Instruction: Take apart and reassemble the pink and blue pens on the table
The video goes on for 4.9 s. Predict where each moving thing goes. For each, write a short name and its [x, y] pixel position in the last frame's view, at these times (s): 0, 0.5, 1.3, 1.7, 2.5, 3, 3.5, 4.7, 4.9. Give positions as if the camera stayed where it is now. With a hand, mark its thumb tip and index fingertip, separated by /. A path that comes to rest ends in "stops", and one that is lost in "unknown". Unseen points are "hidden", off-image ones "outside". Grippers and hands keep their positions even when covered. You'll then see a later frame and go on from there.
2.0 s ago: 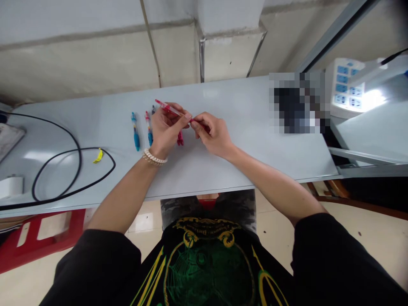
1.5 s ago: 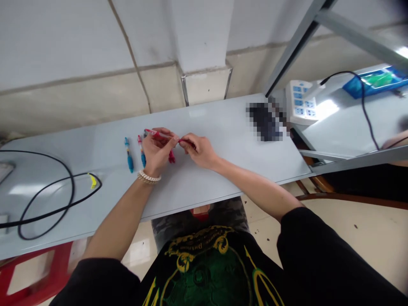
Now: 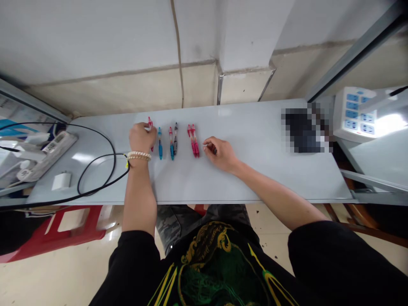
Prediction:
pink retractable pen: [151, 130] [158, 140] stops
pink retractable pen: [196, 140] [196, 140] [196, 140] [211, 141] [197, 131] [194, 129] [196, 129] [191, 130] [192, 130]
left hand: [153, 127]/[152, 127] [161, 126]/[155, 131] [201, 141]/[202, 141] [203, 142]/[203, 142] [205, 130]/[200, 131] [200, 126]/[195, 128] [200, 126]/[196, 129] [185, 120]/[183, 127] [189, 119]/[185, 127]
right hand: [204, 149]/[203, 147] [205, 149]/[202, 147] [202, 153]/[201, 152] [212, 147]/[210, 147] [212, 135]/[211, 149] [208, 135]/[205, 135] [208, 135]/[208, 137] [207, 138]/[210, 141] [206, 138]/[210, 141]

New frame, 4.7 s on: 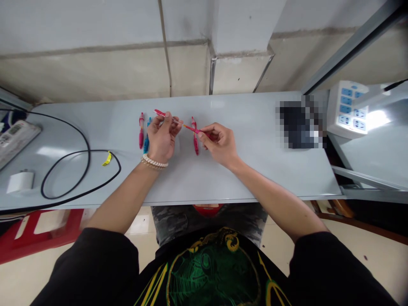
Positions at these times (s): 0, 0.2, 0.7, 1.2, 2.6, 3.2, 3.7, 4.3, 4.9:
pink retractable pen: [178, 122] [179, 122] [176, 119] [183, 122] [175, 116] [175, 116] [176, 117] [182, 123] [191, 128]
left hand: [171, 110]/[169, 119] [175, 109]/[172, 119] [170, 107]/[166, 115] [185, 114]/[180, 118] [177, 110]/[176, 117] [179, 110]/[176, 118] [181, 111]/[177, 118] [179, 110]/[171, 107] [196, 121]/[184, 116]
right hand: [195, 131]/[200, 135] [195, 132]/[200, 135] [197, 129]/[201, 134] [191, 136]/[194, 132] [207, 122]/[200, 125] [206, 121]/[200, 130] [201, 127]/[199, 131] [191, 138]/[193, 144] [188, 144]/[199, 136]

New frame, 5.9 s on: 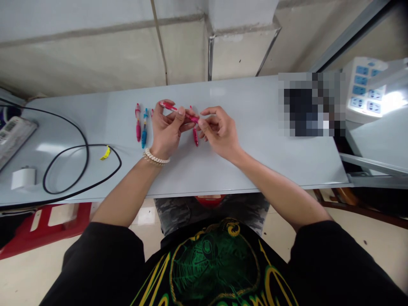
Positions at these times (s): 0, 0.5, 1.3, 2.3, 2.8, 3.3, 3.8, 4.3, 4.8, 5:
left hand: [184, 105]/[174, 104] [182, 105]/[168, 91] [181, 104]/[165, 89] [181, 102]/[170, 91] [180, 103]/[167, 88] [181, 105]/[174, 93] [182, 106]/[176, 99] [181, 102]/[174, 104] [184, 103]/[178, 106] [183, 103]/[179, 106]
right hand: [196, 121]/[198, 117] [196, 123]/[197, 126] [195, 122]/[195, 120] [192, 125]/[195, 122] [192, 125]/[196, 123] [198, 119]/[202, 135] [192, 122]/[198, 139] [188, 134]/[194, 136] [189, 138]/[197, 141] [194, 145]/[195, 142]

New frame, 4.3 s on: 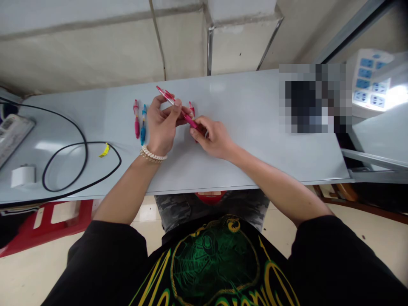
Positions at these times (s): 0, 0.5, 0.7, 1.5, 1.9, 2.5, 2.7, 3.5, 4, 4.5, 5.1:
left hand: [180, 97]/[173, 100] [183, 98]/[177, 102] [182, 99]/[178, 101] [183, 99]/[179, 102] [184, 101]/[178, 102] [187, 102]/[179, 103] [187, 101]/[178, 102] [189, 102]/[181, 103] [190, 102]/[181, 104] [189, 101]/[182, 104] [193, 105]/[184, 105]
right hand: [187, 131]/[194, 133] [189, 134]/[197, 137] [194, 141]/[195, 138] [196, 144]/[196, 140] [196, 144]/[196, 140] [195, 144]/[194, 141] [195, 144]/[194, 141] stops

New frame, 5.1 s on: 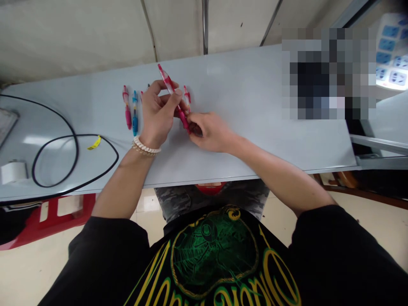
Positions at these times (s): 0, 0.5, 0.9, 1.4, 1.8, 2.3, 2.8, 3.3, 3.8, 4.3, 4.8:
pink retractable pen: [188, 101] [188, 101] [188, 101] [188, 101] [188, 101] [192, 107] [192, 102] [177, 90] [161, 82] [161, 83] [164, 84]
left hand: [187, 87]/[178, 89] [188, 87]/[178, 90] [187, 87]/[178, 90] [185, 91]/[178, 90] [176, 87]/[172, 88] [175, 100]/[172, 90] [164, 106]/[167, 89] [175, 96]/[171, 83] [181, 82]/[173, 84] [174, 81]/[166, 87] [173, 80]/[165, 87]
right hand: [192, 134]/[188, 132] [192, 134]/[188, 133] [192, 134]/[188, 133] [190, 132]/[188, 133] [192, 118]/[187, 113] [197, 124]/[194, 123] [197, 118]/[193, 118] [189, 110]/[193, 105] [185, 100]/[196, 121] [190, 97]/[188, 103] [187, 100]/[191, 97]

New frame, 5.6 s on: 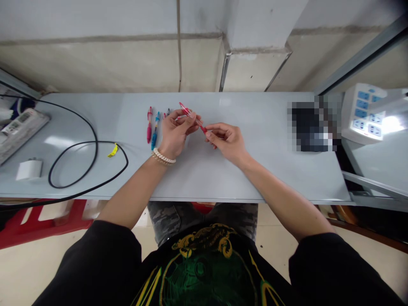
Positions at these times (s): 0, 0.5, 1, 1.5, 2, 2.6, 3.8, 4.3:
pink retractable pen: [197, 122] [181, 110] [180, 111] [182, 111] [183, 110] [187, 117] [198, 122] [196, 119]
left hand: [196, 111]/[191, 114] [180, 101]/[180, 104] [182, 102]/[183, 107] [184, 105]/[185, 109] [179, 104]/[184, 107] [183, 103]/[178, 110] [202, 114]/[197, 118] [201, 115]/[196, 115]
right hand: [204, 131]/[203, 131] [196, 143]/[200, 140] [200, 142]/[207, 135] [200, 139]/[206, 136] [201, 140]/[201, 136] [201, 144]/[200, 140] [206, 130]/[210, 134] [207, 129]/[210, 127]

